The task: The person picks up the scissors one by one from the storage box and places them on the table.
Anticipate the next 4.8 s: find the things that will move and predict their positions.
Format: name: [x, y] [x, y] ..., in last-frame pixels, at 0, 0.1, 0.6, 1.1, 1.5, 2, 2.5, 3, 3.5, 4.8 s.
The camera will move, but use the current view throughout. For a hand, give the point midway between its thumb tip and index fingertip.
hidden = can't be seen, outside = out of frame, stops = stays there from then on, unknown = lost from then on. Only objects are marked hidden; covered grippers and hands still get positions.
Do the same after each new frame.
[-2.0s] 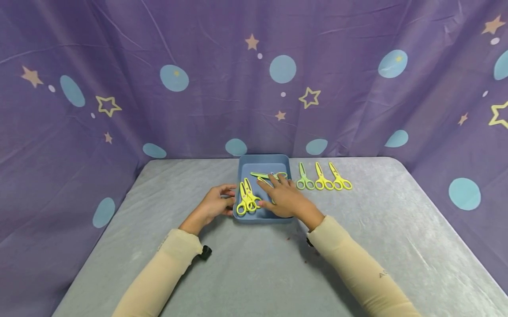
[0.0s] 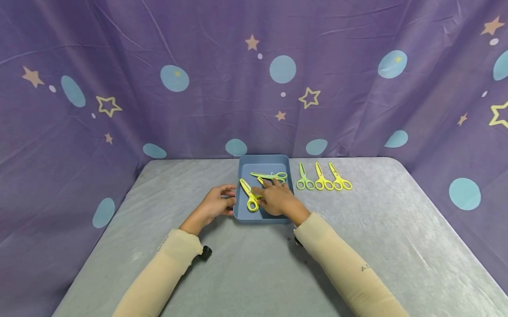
yellow craft scissors: [251, 196] [249, 198] [246, 200] [248, 197] [249, 195] [248, 194] [248, 193] [247, 192] [247, 191] [255, 182]
right hand: [248, 195] [247, 195] [240, 200] [244, 205] [243, 207] [240, 207] [241, 208] [240, 207] [238, 207] [249, 202]

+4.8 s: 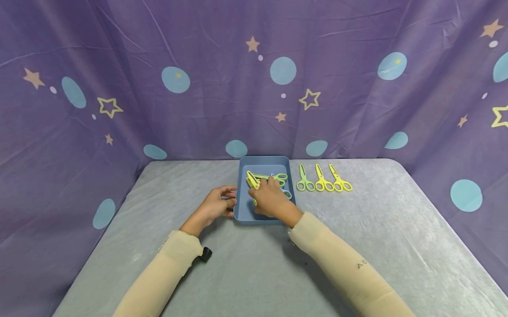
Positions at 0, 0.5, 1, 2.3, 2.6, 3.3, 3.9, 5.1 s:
yellow craft scissors: [255, 183] [263, 181] [273, 174] [327, 163] [338, 161] [363, 163] [357, 173] [356, 177]
right hand: [249, 203] [258, 202] [265, 195] [314, 179] [325, 175] [351, 174] [348, 184] [343, 183]

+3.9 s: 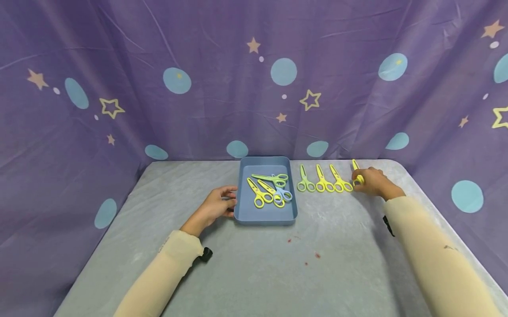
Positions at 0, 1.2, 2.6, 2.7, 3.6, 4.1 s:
right hand: [348, 185] [343, 183] [301, 181] [297, 182] [267, 192] [255, 195]

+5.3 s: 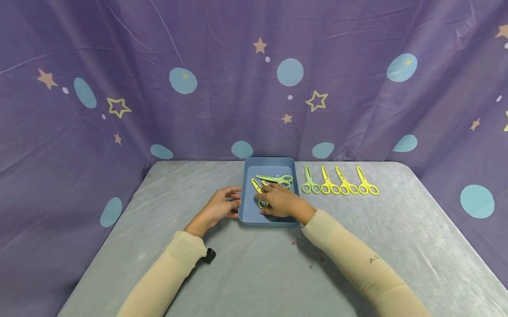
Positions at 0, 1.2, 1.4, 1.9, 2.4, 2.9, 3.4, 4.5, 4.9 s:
yellow craft scissors: [260, 193] [260, 192] [259, 193] [257, 192] [257, 191] [262, 184] [271, 177] [297, 178] [310, 179]
right hand: [251, 205] [252, 206] [252, 207] [250, 209] [250, 209] [255, 204] [263, 196] [288, 197] [300, 196]

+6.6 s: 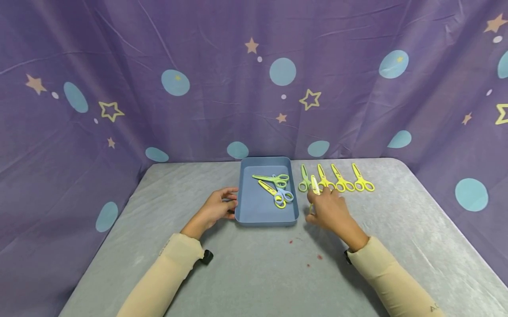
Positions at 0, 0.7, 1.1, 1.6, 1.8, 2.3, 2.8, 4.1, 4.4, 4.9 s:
yellow craft scissors: [316, 191] [310, 199] [311, 201] [310, 202] [310, 203] [311, 206] [311, 215] stops
right hand: [305, 210] [299, 218] [300, 220] [300, 222] [299, 223] [301, 216] [302, 201] [274, 178] [269, 179] [263, 181]

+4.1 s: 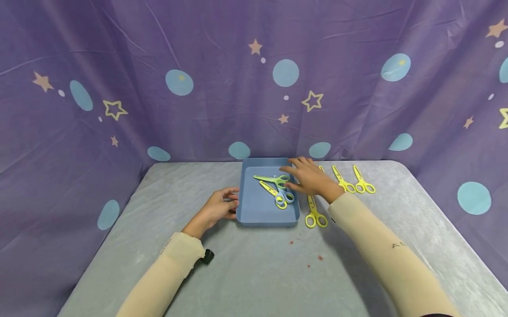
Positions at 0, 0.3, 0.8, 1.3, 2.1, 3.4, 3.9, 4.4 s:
light green craft scissors: [274, 180] [274, 180] [274, 180] [269, 180] [263, 184] stops
right hand: [276, 178] [271, 179] [264, 181] [261, 185] [253, 194] [256, 196] [257, 198] [257, 200]

